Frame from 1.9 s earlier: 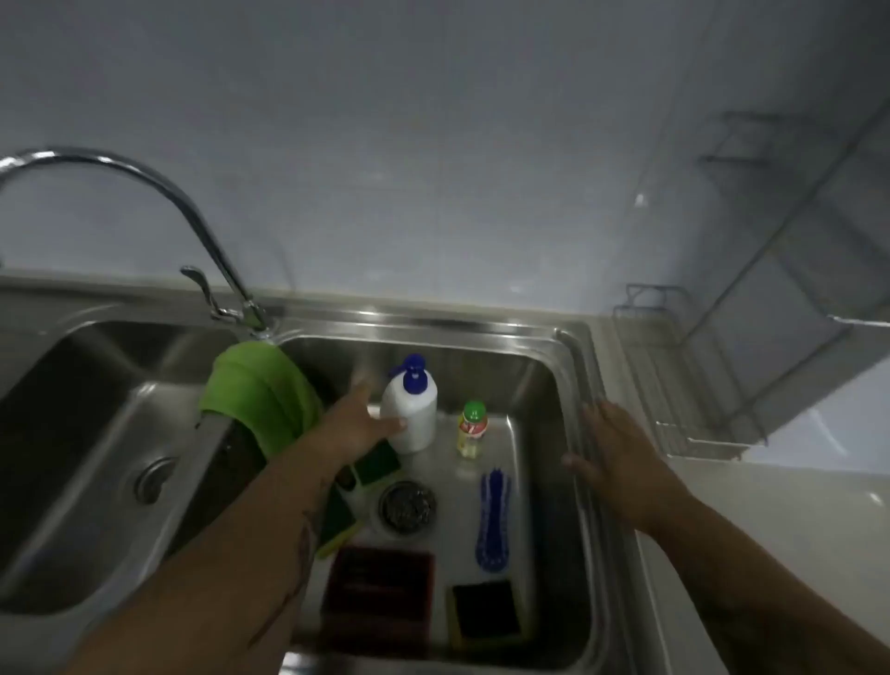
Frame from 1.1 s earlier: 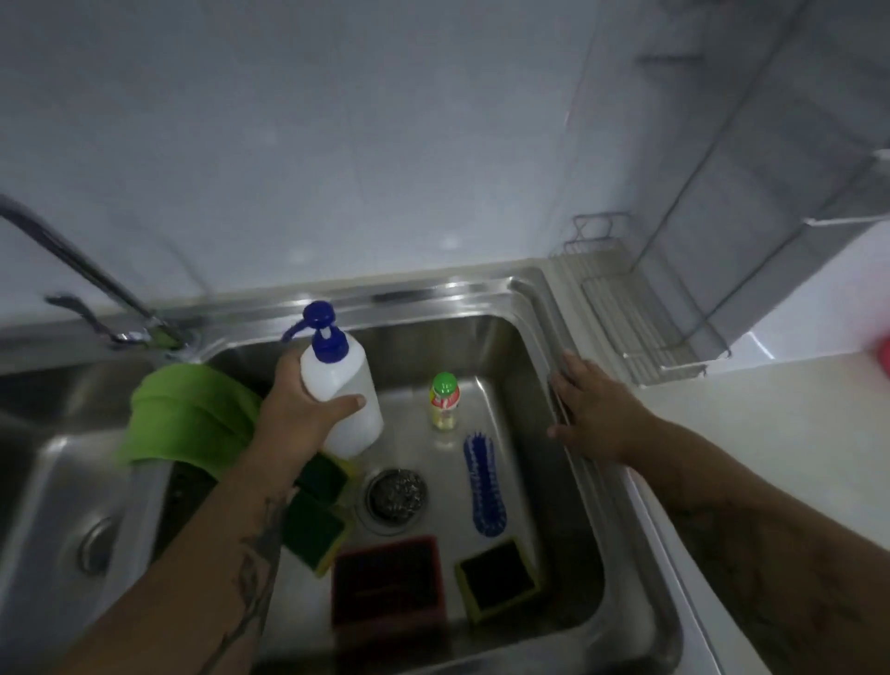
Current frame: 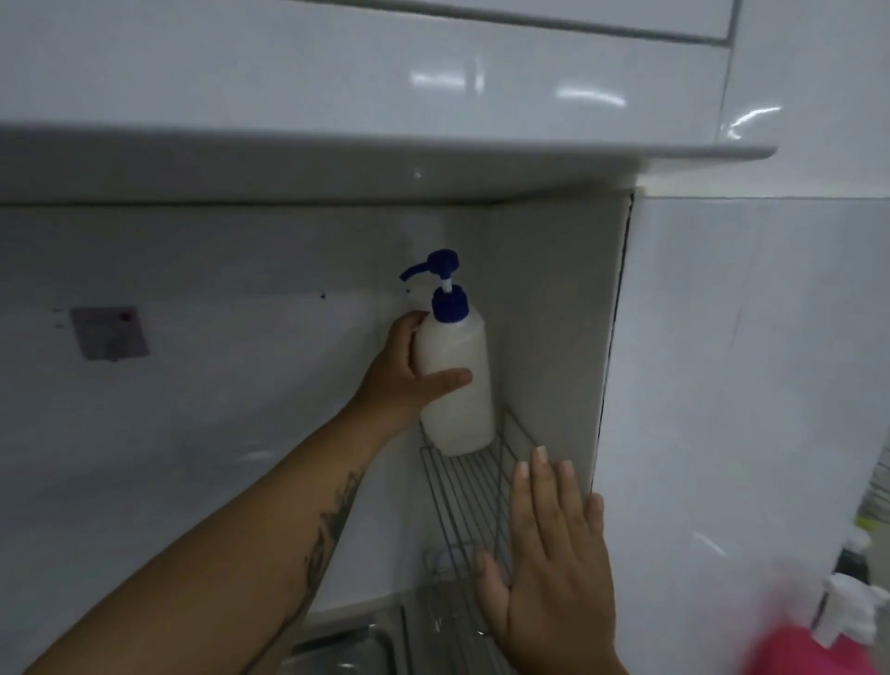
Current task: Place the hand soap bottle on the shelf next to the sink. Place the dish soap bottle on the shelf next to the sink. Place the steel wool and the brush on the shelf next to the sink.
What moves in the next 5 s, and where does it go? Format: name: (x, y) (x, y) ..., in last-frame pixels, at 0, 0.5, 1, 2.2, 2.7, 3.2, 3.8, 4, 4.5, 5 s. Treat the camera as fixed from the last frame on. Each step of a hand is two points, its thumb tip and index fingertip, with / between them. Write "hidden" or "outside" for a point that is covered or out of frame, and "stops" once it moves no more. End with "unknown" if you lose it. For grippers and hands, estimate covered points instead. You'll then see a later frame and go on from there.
white pump bottle with blue top: (455, 376) (467, 396) (472, 382) stops
yellow dish soap bottle with green cap: outside outside outside outside (334, 434) (460, 426) (456, 439) stops
left hand: (470, 372)/(437, 311) (484, 387)/(460, 338) (329, 590)/(309, 515) outside (326, 387)/(323, 375) (476, 392)/(470, 377) (467, 411)/(435, 388) (379, 432)/(350, 407) outside outside
right hand: (480, 551)/(520, 464) (480, 548)/(516, 464) outside/(394, 600) outside (492, 553)/(524, 463) (504, 538)/(535, 456) (513, 537)/(533, 457) (499, 557)/(516, 467) outside outside

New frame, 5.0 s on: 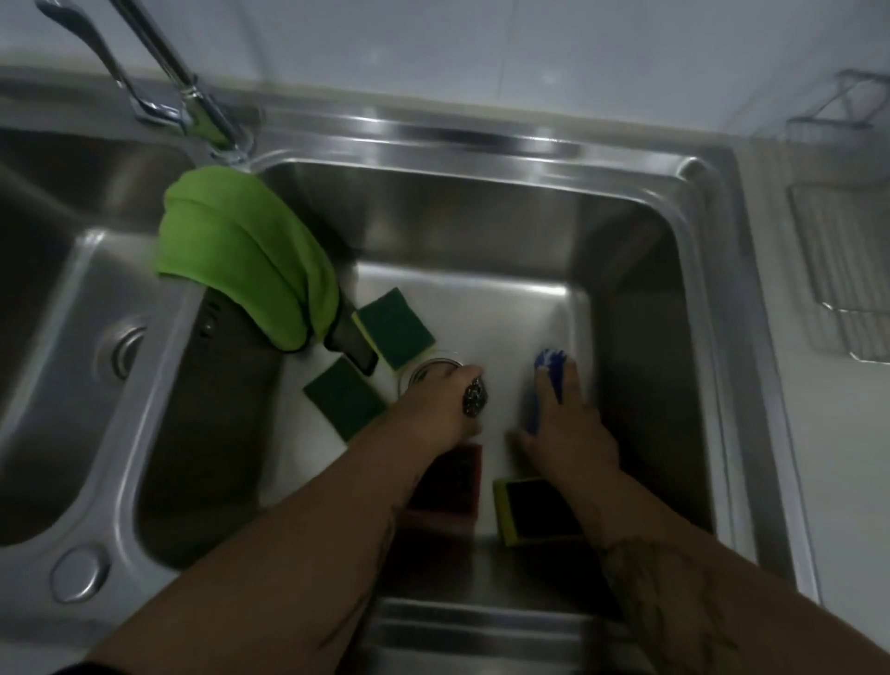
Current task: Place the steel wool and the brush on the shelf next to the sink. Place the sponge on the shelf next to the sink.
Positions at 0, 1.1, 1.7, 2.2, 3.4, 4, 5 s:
steel wool ball: (469, 394) (525, 207) outside outside hidden outside outside
blue scrub brush: (551, 383) hidden hidden outside outside stops
left hand: (480, 431)/(477, 372) (557, 204)/(533, 149) unknown
right hand: (508, 429)/(539, 366) outside unknown

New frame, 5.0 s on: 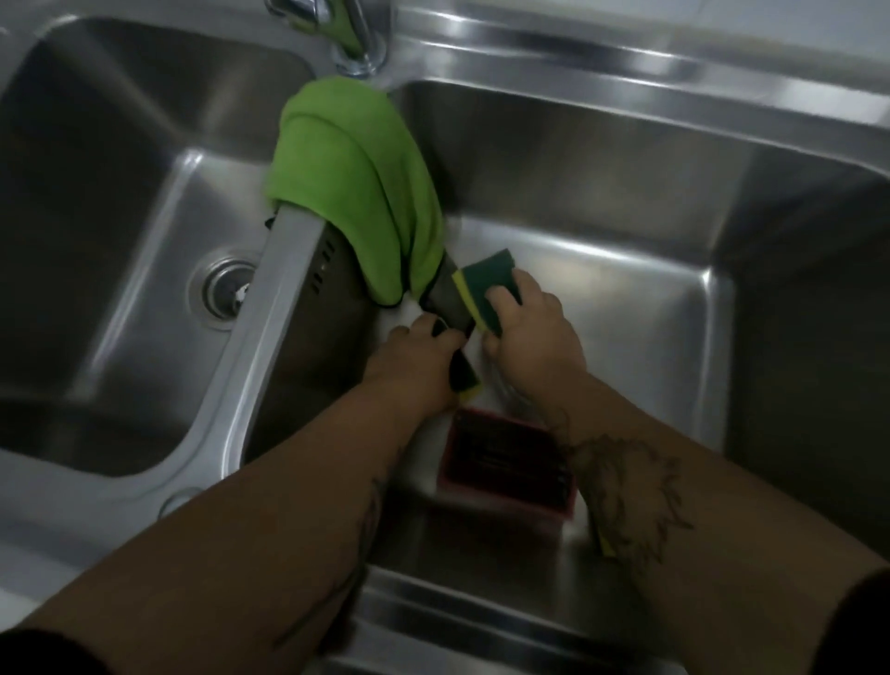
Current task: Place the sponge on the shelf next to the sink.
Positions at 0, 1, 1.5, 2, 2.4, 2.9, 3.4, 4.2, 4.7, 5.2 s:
green and yellow sponge: (488, 288) outside outside outside stops
green and yellow sponge: (456, 365) outside outside outside outside outside stops
dark-topped yellow sponge: (661, 512) (661, 512) (661, 512) (661, 512) (661, 512) (661, 512) (661, 512) (755, 390) outside outside
left hand: (458, 392)/(459, 336) outside outside outside outside outside (675, 552)/(711, 472) (806, 437)/(771, 312) outside outside
right hand: (488, 337)/(494, 296) outside outside outside outside outside outside outside outside outside

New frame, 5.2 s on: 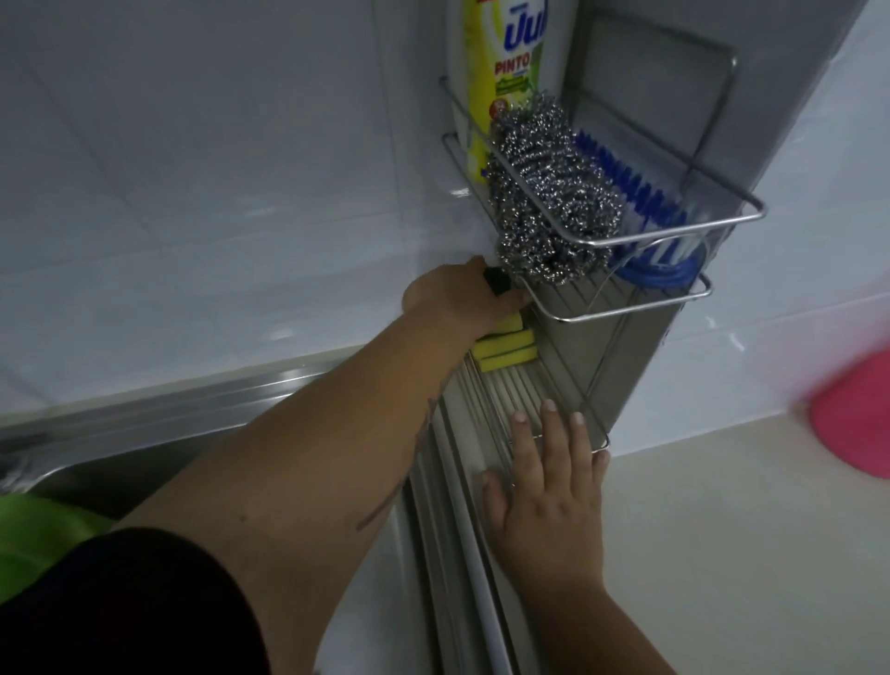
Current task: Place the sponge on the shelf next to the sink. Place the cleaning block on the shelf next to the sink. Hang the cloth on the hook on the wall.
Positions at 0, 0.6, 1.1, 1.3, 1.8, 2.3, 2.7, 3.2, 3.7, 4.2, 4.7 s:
red and black cleaning block: outside outside outside (291, 665) (556, 429) (540, 417) (532, 389) stops
green cloth with black trim: (42, 536) (42, 536) (42, 536) (42, 536) (42, 536) (42, 536) (42, 536) (42, 536) (13, 575) outside outside
left hand: (509, 295)/(475, 290) outside/(288, 619) outside (313, 609)/(314, 630) (540, 372)/(554, 385) (539, 374)/(524, 377) (471, 380)/(466, 390) outside outside outside outside
right hand: (493, 472)/(522, 413) outside/(478, 563) outside/(476, 565) (491, 609)/(538, 517) (568, 582)/(608, 505) (568, 580)/(607, 504) (557, 591)/(591, 535) (40, 555)/(96, 479) outside outside outside

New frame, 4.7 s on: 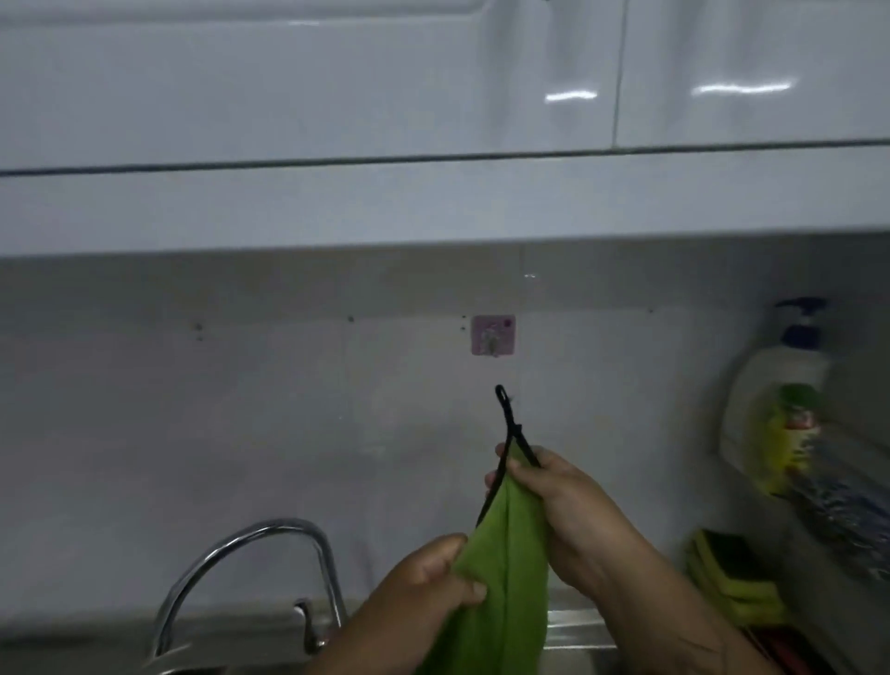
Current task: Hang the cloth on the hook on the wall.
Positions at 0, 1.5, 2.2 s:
green cloth with black trim: (501, 578) (480, 548) (480, 570)
left hand: (487, 605)/(505, 579) (435, 566)/(406, 578) (351, 611)/(347, 613)
right hand: (504, 463)/(491, 456) (495, 351)/(498, 370) (564, 533)/(562, 535)

